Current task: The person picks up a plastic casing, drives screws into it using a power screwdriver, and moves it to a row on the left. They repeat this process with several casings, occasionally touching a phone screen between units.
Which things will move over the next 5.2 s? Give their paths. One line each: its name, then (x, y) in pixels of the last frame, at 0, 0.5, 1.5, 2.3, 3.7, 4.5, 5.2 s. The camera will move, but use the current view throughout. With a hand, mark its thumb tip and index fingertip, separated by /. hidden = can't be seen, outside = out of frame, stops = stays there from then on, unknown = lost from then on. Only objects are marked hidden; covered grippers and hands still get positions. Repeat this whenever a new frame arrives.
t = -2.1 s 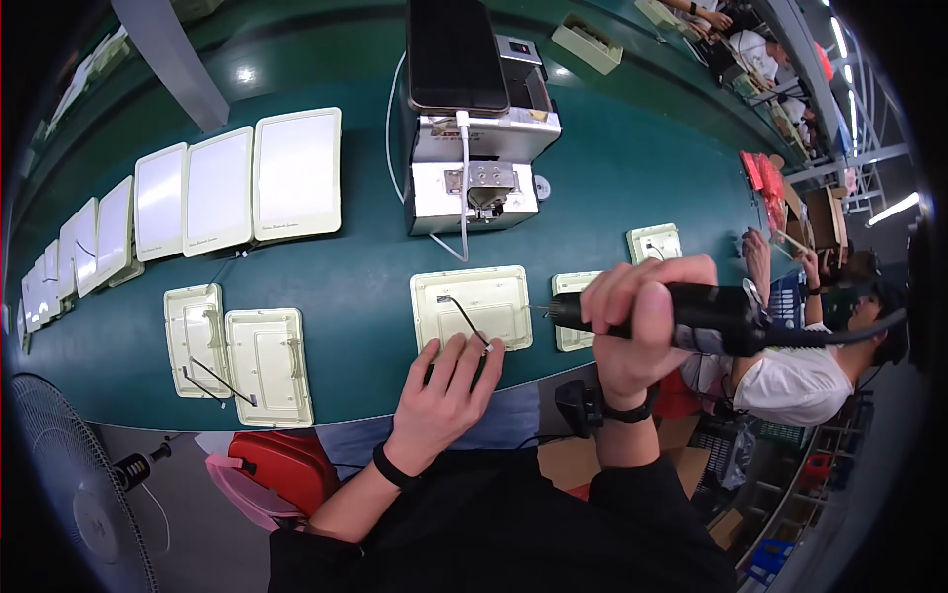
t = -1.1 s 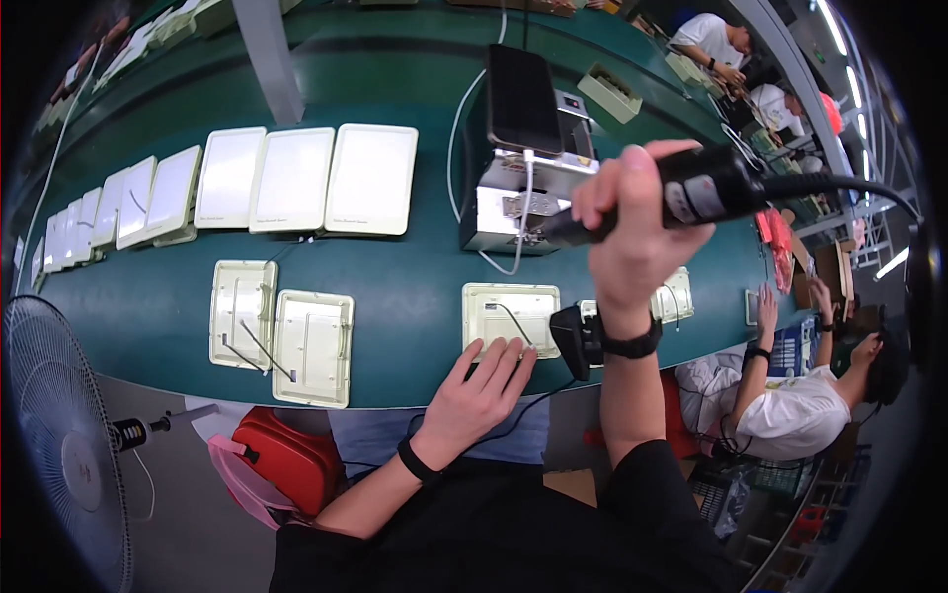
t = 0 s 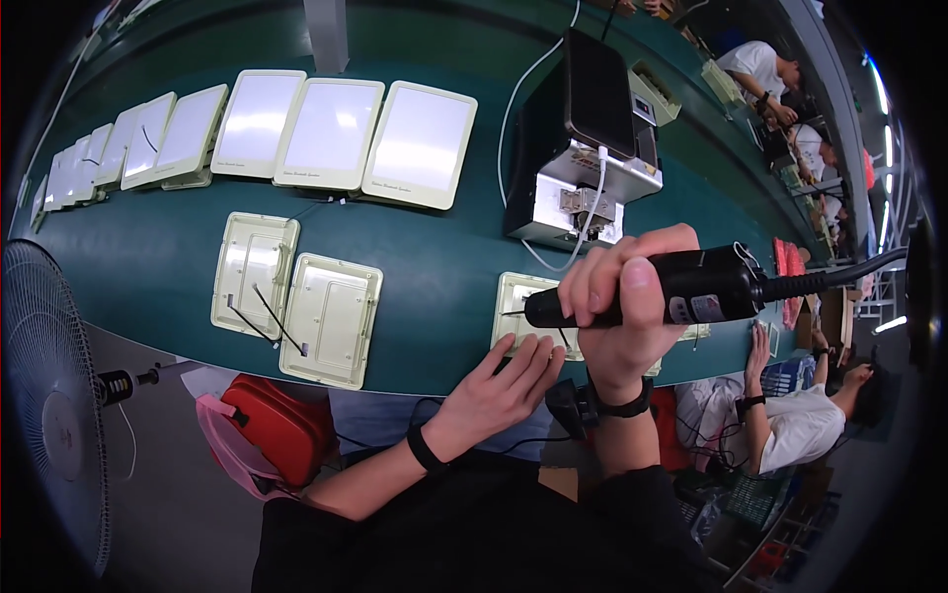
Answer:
black power screwdriver: (659, 291) (652, 303) (651, 284) (660, 289) (657, 335) (627, 337) (651, 329)
right hand: (631, 263)/(633, 250) (624, 276)/(630, 261) (618, 255)/(621, 246) (624, 259)/(629, 249) (604, 317)/(621, 287) (565, 318)/(592, 289) (609, 312)/(621, 283)

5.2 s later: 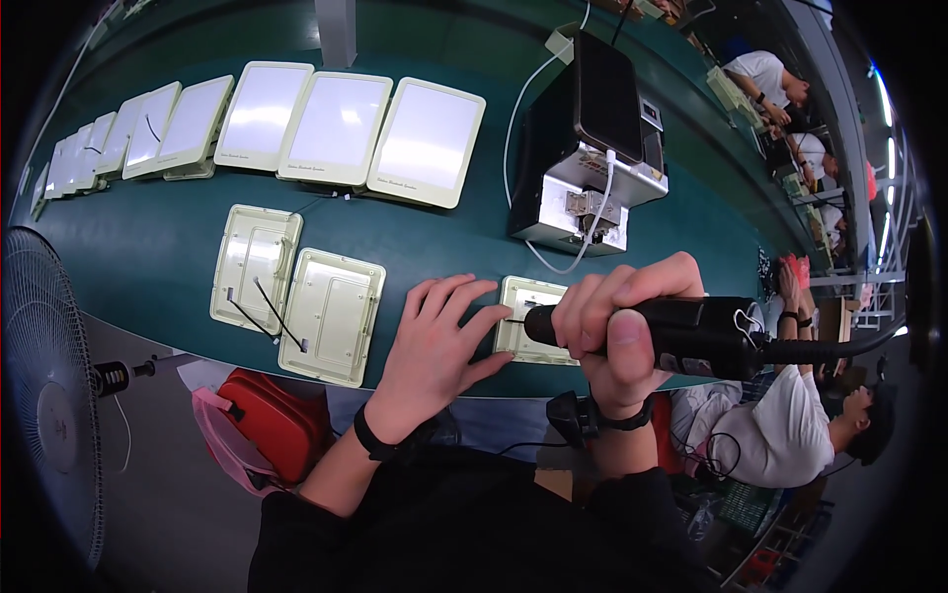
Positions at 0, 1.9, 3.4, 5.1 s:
black power screwdriver: (659, 334) (727, 366) (726, 356) (727, 211)
left hand: (502, 352)/(502, 312) (494, 349)/(505, 298) (480, 357)/(497, 301) unknown
right hand: (619, 316)/(630, 288) (724, 338)/(726, 328) (718, 365)/(719, 336) (711, 176)/(711, 185)

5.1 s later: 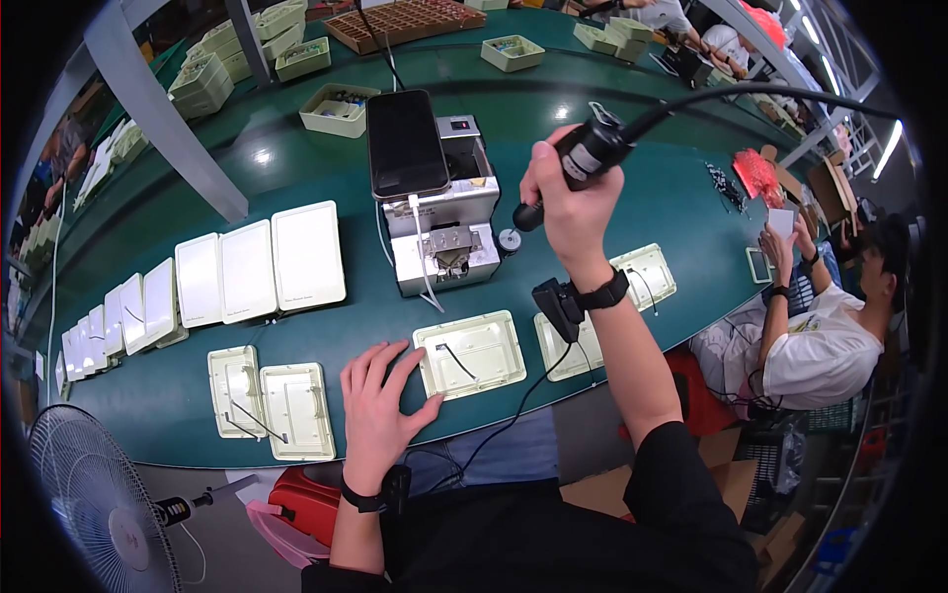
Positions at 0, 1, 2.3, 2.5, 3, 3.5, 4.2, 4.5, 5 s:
black power screwdriver: (575, 166) (503, 166) (570, 385) (559, 309) (539, 319) (501, 399) (573, 414) (576, 400) (581, 389)
pale green plastic casing with wire: hidden (464, 358) (458, 354) (455, 351) (447, 351) (446, 352) (426, 378) (369, 408) (297, 369)
pale green plastic casing with wire: (298, 411) (298, 411) (298, 411) (298, 411) (298, 411) (298, 411) (298, 411) (298, 411) (243, 399)
pale green plastic casing with wire: (235, 391) (235, 391) (235, 391) (235, 391) (235, 391) (235, 391) (235, 391) (235, 391) (196, 391)
right hand: (535, 145)/(544, 152) (443, 151)/(458, 145) (542, 389)/(559, 360) (569, 293)/(566, 259) (533, 301)/(551, 263) (465, 397)/(495, 361) (601, 419)/(591, 377) (591, 399)/(581, 372) (587, 393)/(578, 363)

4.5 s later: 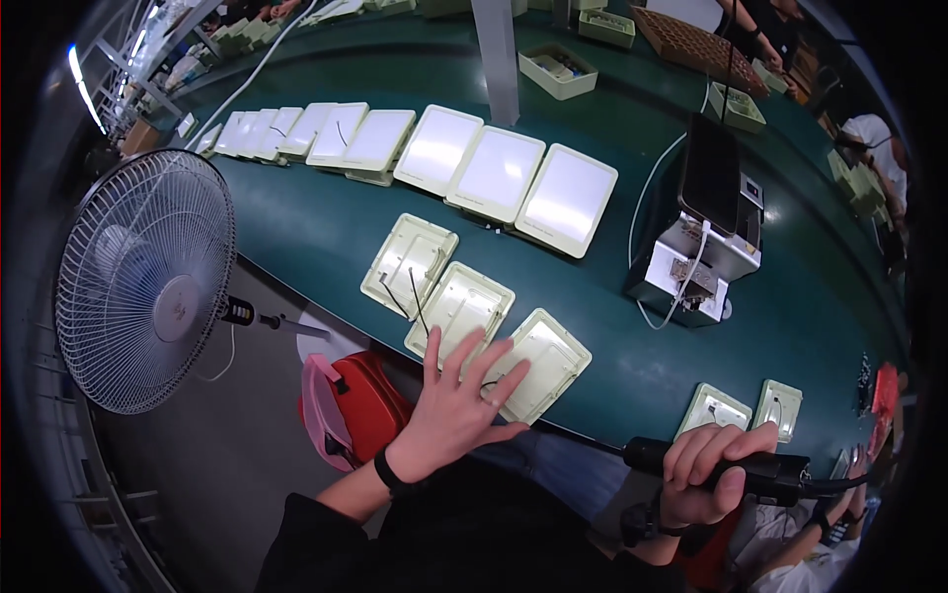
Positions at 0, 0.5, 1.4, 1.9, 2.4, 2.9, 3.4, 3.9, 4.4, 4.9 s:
black power screwdriver: (721, 470) (723, 464) (753, 530) (813, 505) (801, 305) (730, 353) (733, 358) (800, 288) (774, 389) (768, 389)
pale green plastic casing with wire: (539, 365) (491, 286) (457, 276) stops
pale green plastic casing with wire: (714, 415) (714, 415) (714, 415) (682, 424) (633, 394) stops
pale green plastic casing with wire: (461, 314) (412, 275) (396, 260) stops
pale green plastic casing with wire: (409, 264) (366, 238) (346, 234) stops
left hand: (519, 424)/(529, 365) (475, 338)/(463, 270) (414, 303)/(404, 269) (644, 475)/(688, 433) (608, 431)/(635, 409) (610, 440)/(638, 420) (613, 433)/(636, 410) (610, 434)/(634, 419) stops
right hand: (737, 475)/(735, 451) (731, 469)/(731, 443) (741, 544)/(748, 519) (813, 533)/(832, 487) (789, 263)/(797, 254) (723, 337)/(739, 329) (713, 333)/(724, 332) (793, 241)/(799, 238) (768, 358)/(774, 355) (753, 350)/(760, 354)

